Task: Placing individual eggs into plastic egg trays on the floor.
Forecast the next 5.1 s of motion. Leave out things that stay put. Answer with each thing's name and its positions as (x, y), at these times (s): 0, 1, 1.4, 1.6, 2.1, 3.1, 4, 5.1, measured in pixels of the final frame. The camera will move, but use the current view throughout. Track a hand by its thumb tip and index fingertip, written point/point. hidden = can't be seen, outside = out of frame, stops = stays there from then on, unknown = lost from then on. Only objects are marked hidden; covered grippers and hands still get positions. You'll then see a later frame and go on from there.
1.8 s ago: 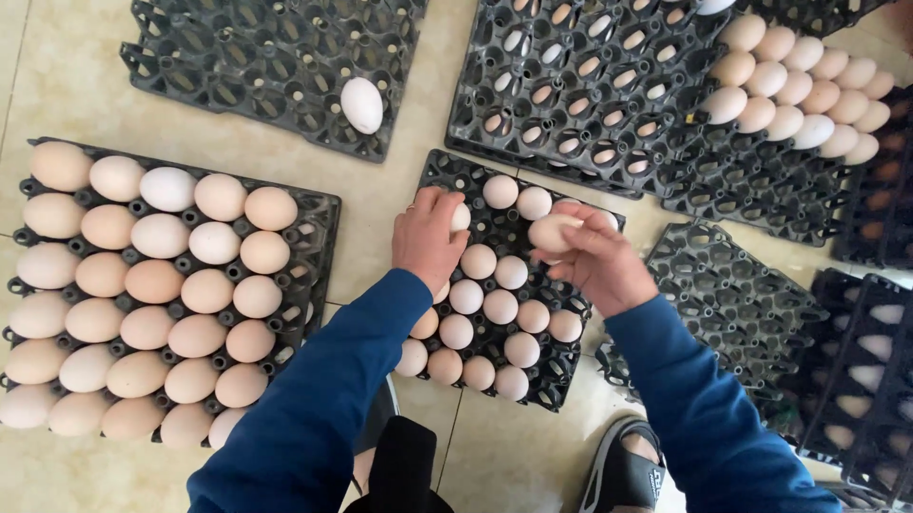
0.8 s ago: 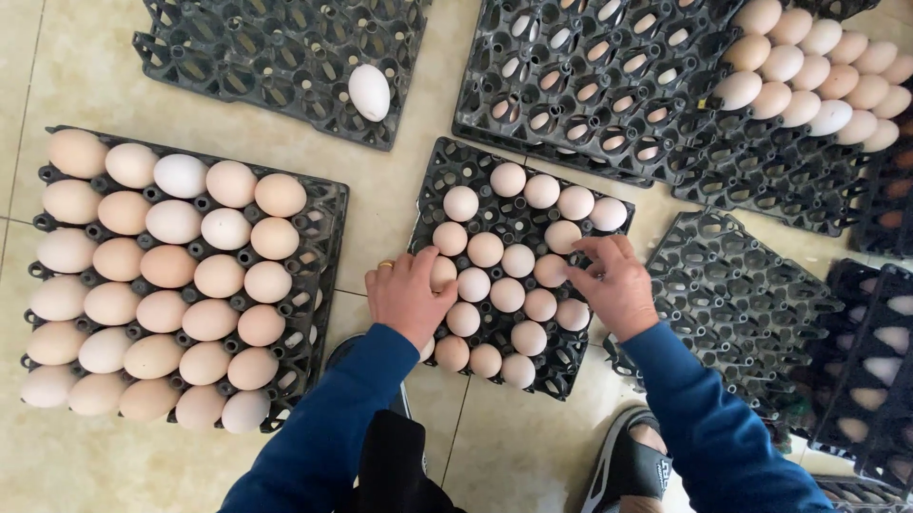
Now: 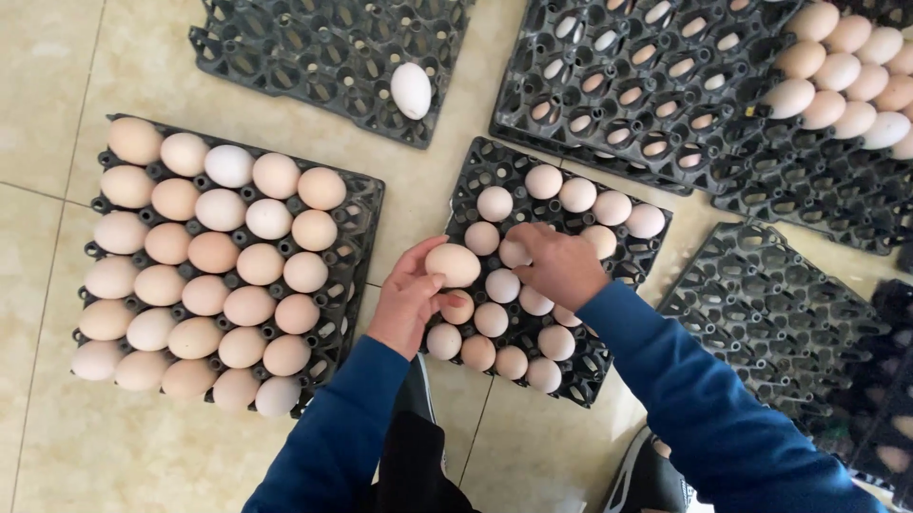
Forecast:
pale peach egg: (452, 265) (413, 290) (397, 297) (397, 296) (402, 294) (600, 69) hidden hidden
cream egg: (444, 341) (444, 341) (444, 341) (444, 341) (444, 341) (444, 341) (444, 341) (425, 328)
left hand: (446, 279)/(441, 239) (408, 277)/(413, 260) (380, 295)/(390, 265) (382, 293)/(388, 269) (380, 287)/(396, 262) (428, 275)/(435, 262) (427, 352)/(426, 322) (429, 350)/(417, 308)
right hand: (520, 264)/(509, 232) (509, 266)/(502, 237) (457, 321)/(448, 289) (483, 309)/(471, 277) (462, 315)/(452, 282) (580, 98)/(621, 41) (638, 41)/outside (502, 370)/(495, 326)

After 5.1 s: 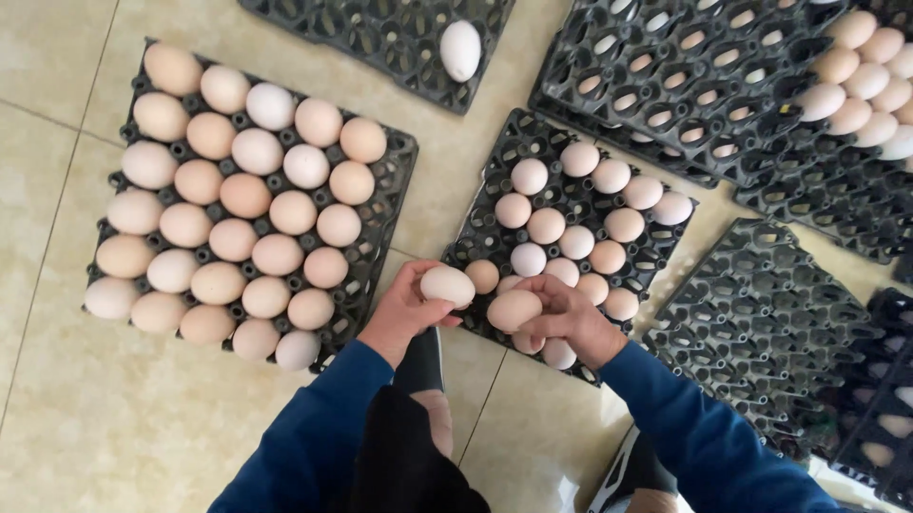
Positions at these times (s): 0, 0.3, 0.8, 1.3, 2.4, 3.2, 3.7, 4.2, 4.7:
cream egg: (448, 286) (454, 265) (457, 256) (455, 248) (547, 221) outside hidden hidden hidden
peach egg: (514, 309) (528, 275) (627, 177) outside outside stops
left hand: (453, 306)/(440, 267) (452, 288)/(452, 239) (450, 261)/(451, 238) (451, 248)/(451, 233) (492, 254)/(492, 219) (455, 244)/(460, 224) (457, 262)/(457, 240) (491, 329)/(495, 305) (518, 356)/(535, 330)
right hand: (523, 331)/(516, 291) (549, 298)/(528, 251) (627, 198)/(634, 160) outside (560, 245)/(546, 187) outside (664, 179)/(664, 165) (580, 343)/(579, 308) (571, 336)/(586, 309)

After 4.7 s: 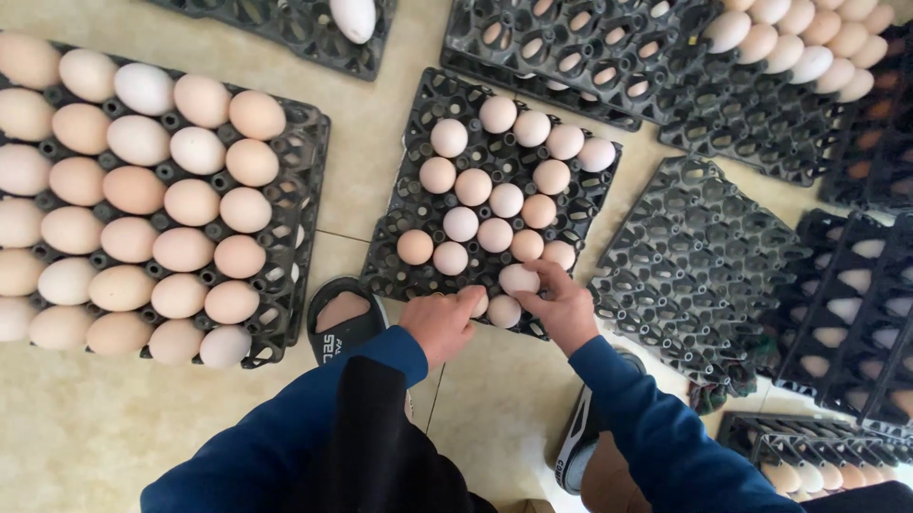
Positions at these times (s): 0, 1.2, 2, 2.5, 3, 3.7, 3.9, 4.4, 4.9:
pale pink egg: (475, 301) (502, 262) (441, 206) (395, 190) (432, 190) outside outside outside outside
pale pink egg: (519, 279) (579, 257) (654, 64) outside outside stops
left hand: (465, 322)/(481, 294) (502, 290)/(510, 240) (416, 180)/(453, 193) (369, 170)/(403, 159) (410, 158)/(418, 154) (390, 206)/(415, 205) (391, 219)/(414, 213) (378, 224)/(401, 212) (365, 265)/(381, 245)
right hand: (518, 295)/(530, 267) (604, 241)/(571, 234) (666, 68)/(666, 43) outside (496, 152)/(469, 106) outside outside (676, 11)/outside (520, 205)/(519, 173)

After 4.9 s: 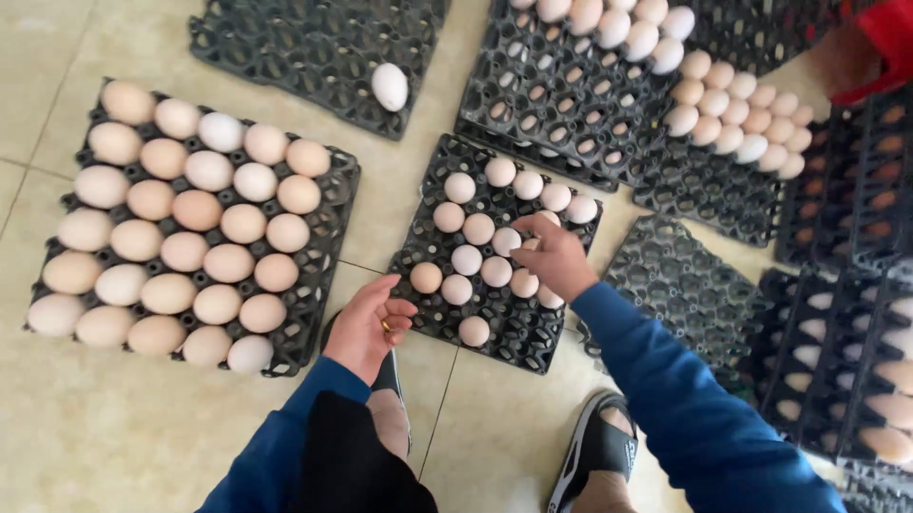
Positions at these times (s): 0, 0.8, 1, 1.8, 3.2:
pale pink egg: (478, 228) (493, 231) (493, 232) (685, 91) (654, 89)
light brown egg: (425, 276) (428, 284) (430, 284) (426, 257) (415, 264)
left hand: (382, 291)/(395, 277) (418, 305)/(420, 281) (422, 301)/(424, 283) (436, 273)/(424, 245) (398, 250)/(418, 244)
right hand: (516, 250)/(516, 223) (505, 237)/(495, 207) (522, 217)/(493, 209) (675, 95)/(701, 78) (471, 256)/(463, 239)

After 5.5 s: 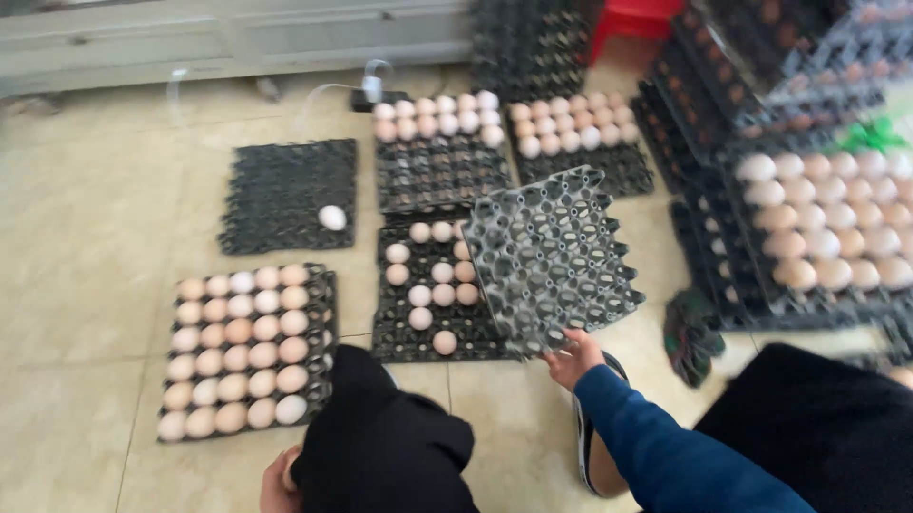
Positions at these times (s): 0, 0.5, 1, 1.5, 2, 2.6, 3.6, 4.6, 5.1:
off-white egg: (397, 252) (397, 252) (397, 252) (397, 252) (397, 252) (397, 252) (397, 252) (378, 267) (351, 283)
light brown egg: (291, 467) (260, 497) (225, 482) (267, 463) (206, 490) (146, 336) (134, 286) stops
dark grey plastic egg tray: (551, 261) (384, 154) (251, 303) (224, 335) (208, 336) stops
left hand: (300, 463)/(296, 451) (237, 475)/(247, 459) (197, 466)/(196, 433) (243, 442)/(248, 430) (177, 488)/(196, 471) (138, 334)/(130, 323) (216, 296)/(190, 275) (352, 265)/(349, 254) (343, 287)/(339, 270)
right hand: (563, 330)/(551, 335) (488, 193)/(486, 196) (329, 238)/(339, 238) (244, 262)/(251, 247) (247, 244)/(252, 231) (381, 294)/(374, 289) (459, 253)/(460, 238) (372, 248)/(364, 250) (404, 287)/(390, 267)

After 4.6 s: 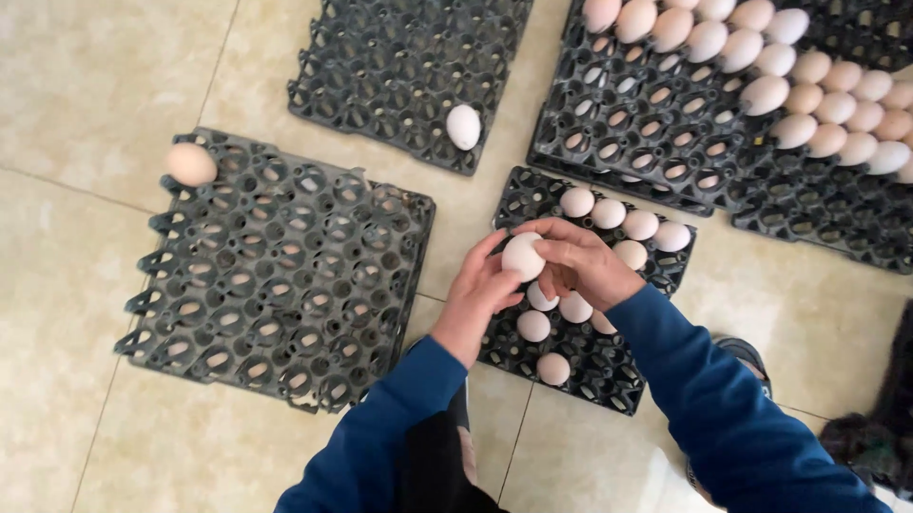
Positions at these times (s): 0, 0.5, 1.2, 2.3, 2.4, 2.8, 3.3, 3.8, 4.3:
off-white egg: (524, 256) (483, 267) (470, 281) (227, 172) stops
pink egg: (523, 253) (523, 252) (534, 242) (633, 241) (631, 243) (586, 251) (631, 273) (674, 291) (572, 204)
pinkish-white egg: (542, 295) (542, 295) (542, 295) (542, 295) (542, 295) (542, 295) (542, 295) (543, 290) (508, 271)
left hand: (514, 271)/(500, 231) (484, 288)/(477, 248) (447, 279)/(466, 254) (236, 186)/(211, 148) (259, 188)/(222, 141) (508, 300)/(515, 275) (529, 303)/(531, 291) (546, 307)/(538, 277) (502, 295)/(508, 246)
right hand: (540, 243)/(518, 228) (526, 271)/(519, 236) (580, 224)/(538, 219) (655, 239)/(638, 216) (641, 248)/(634, 219) (625, 238)/(590, 228) (657, 254)/(626, 249) (675, 257)/(665, 268) (577, 210)/(575, 191)

